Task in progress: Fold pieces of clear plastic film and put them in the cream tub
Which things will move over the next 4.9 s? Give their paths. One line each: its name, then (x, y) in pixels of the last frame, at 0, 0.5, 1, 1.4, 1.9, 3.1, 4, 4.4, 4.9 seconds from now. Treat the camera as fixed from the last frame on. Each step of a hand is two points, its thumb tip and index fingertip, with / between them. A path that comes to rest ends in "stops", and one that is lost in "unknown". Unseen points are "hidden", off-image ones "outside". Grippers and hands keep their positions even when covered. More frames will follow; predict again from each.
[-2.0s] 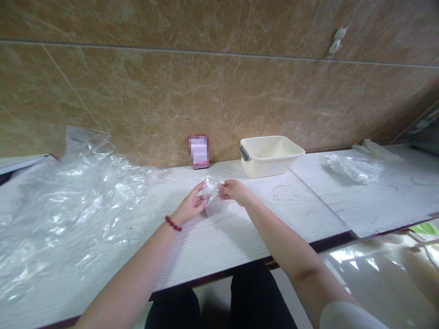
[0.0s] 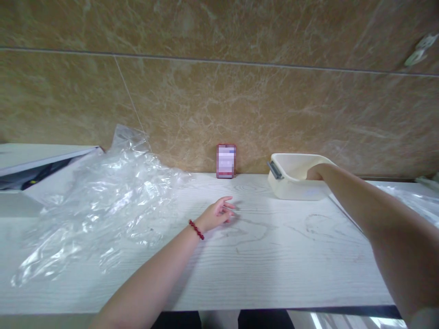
clear plastic film sheet: hidden hidden hidden hidden (156, 195) (230, 254) (238, 218) (235, 176) (236, 225)
left hand: (233, 214)/(233, 199) (232, 213)/(235, 205) (187, 191)/(188, 183) (153, 192)/(152, 193) (157, 180)/(157, 183) (197, 213)/(201, 208) (226, 182)/(223, 179) (217, 157)/(216, 156) (221, 230)/(221, 227)

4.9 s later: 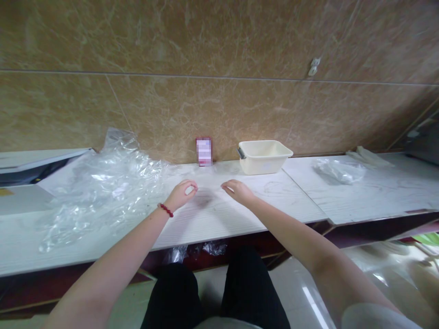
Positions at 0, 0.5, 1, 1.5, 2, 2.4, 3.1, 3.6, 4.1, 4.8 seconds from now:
clear plastic film sheet: (209, 187) (210, 202) (209, 196) (200, 195) (203, 195) (204, 195) (204, 195) stops
left hand: (199, 190)/(199, 189) (201, 212)/(205, 209) (212, 198)/(212, 188) (181, 191)/(177, 192) (185, 190)/(183, 191) (187, 189)/(184, 185) (192, 186)/(191, 184) (200, 201)/(195, 198) (195, 197)/(196, 192) (197, 204)/(197, 193)
right hand: (224, 187)/(221, 188) (225, 212)/(221, 206) (213, 195)/(214, 185) (206, 185)/(204, 183) (197, 196)/(195, 194) (196, 196)/(190, 193) (198, 192)/(192, 184) (206, 192)/(202, 194) (211, 194)/(207, 197) (214, 191)/(208, 193)

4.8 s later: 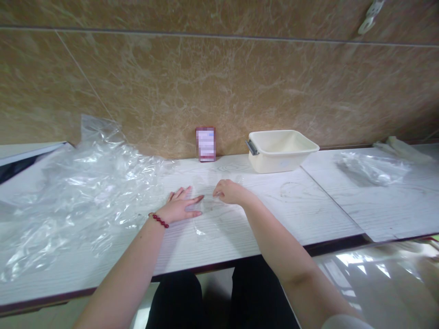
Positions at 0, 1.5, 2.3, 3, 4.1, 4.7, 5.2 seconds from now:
clear plastic film sheet: (212, 202) (221, 201) (227, 197) stops
left hand: (199, 214)/(199, 197) (206, 188)/(205, 179) (230, 181)/(231, 183) (220, 186)/(223, 182) (218, 185)/(219, 182) (224, 189)/(224, 183) (233, 203)/(229, 190)
right hand: (220, 197)/(211, 199) (242, 179)/(244, 177) (238, 182)/(233, 177) (235, 194)/(231, 187) stops

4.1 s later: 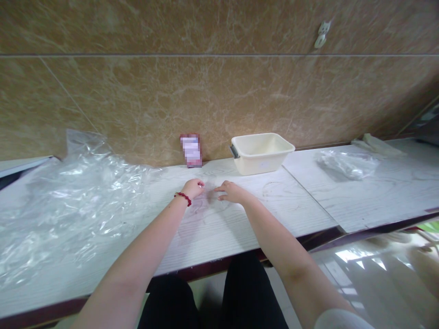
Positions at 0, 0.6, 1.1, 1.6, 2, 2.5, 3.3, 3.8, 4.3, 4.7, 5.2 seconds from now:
clear plastic film sheet: (209, 201) (209, 202) (209, 202) (209, 202) (208, 202) (201, 208) (203, 210) (206, 209) (210, 203) stops
left hand: (203, 189)/(204, 186) (208, 192)/(208, 186) (216, 205)/(213, 193) (214, 208)/(214, 195) (203, 207)/(204, 194) (183, 250)/(189, 237) (212, 197)/(216, 192) (216, 204)/(218, 193) (209, 200)/(211, 193) (210, 200)/(210, 192) (204, 194)/(204, 192)
right hand: (219, 199)/(214, 190) (219, 197)/(214, 190) (218, 196)/(214, 190) (219, 201)/(215, 190) (220, 199)/(217, 188) (218, 191)/(212, 190) (216, 210)/(211, 198) (218, 210)/(215, 199) (218, 181)/(218, 179) (223, 189)/(222, 187) (221, 197)/(217, 190)

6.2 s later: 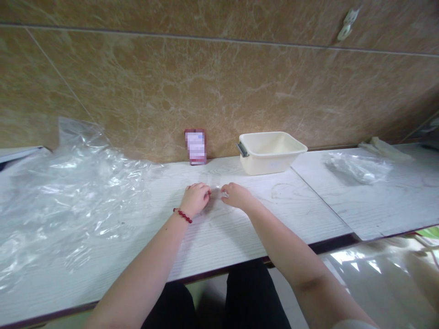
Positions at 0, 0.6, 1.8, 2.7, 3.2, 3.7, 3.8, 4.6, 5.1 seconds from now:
left hand: (208, 195)/(211, 195) (205, 193)/(208, 193) (218, 205)/(219, 195) (221, 206)/(217, 191) (219, 204)/(215, 191) (218, 203)/(216, 192) stops
right hand: (222, 197)/(222, 192) (226, 194)/(220, 191) (224, 201)/(220, 190) (226, 203)/(220, 190) (226, 202)/(221, 191) (227, 203)/(221, 191) (227, 202)/(221, 192) (233, 208)/(229, 204) (238, 212)/(230, 206)

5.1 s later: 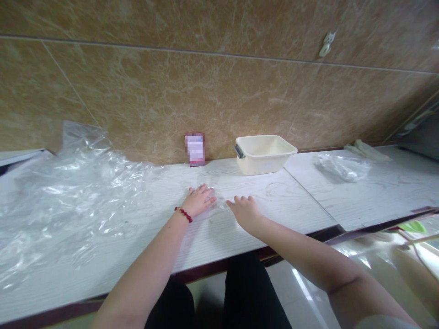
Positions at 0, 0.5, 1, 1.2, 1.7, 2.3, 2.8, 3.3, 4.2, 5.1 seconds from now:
clear plastic film sheet: (209, 204) (208, 205) (208, 212) (208, 212) (207, 215) (206, 218) (202, 230) (201, 206) (202, 200) (203, 199)
left hand: (215, 198)/(213, 190) (206, 193)/(206, 186) (198, 249)/(199, 234) (200, 258)/(202, 243) (189, 244)/(191, 242) (182, 246)/(187, 239) (183, 249)/(183, 249) unknown
right hand: (235, 208)/(229, 203) (241, 207)/(231, 201) (245, 222)/(239, 216) (243, 233)/(238, 226) (237, 232)/(232, 225) (224, 228)/(217, 208) (225, 230)/(216, 229) (215, 200)/(217, 201) (214, 195)/(216, 194) (216, 193)/(215, 188)

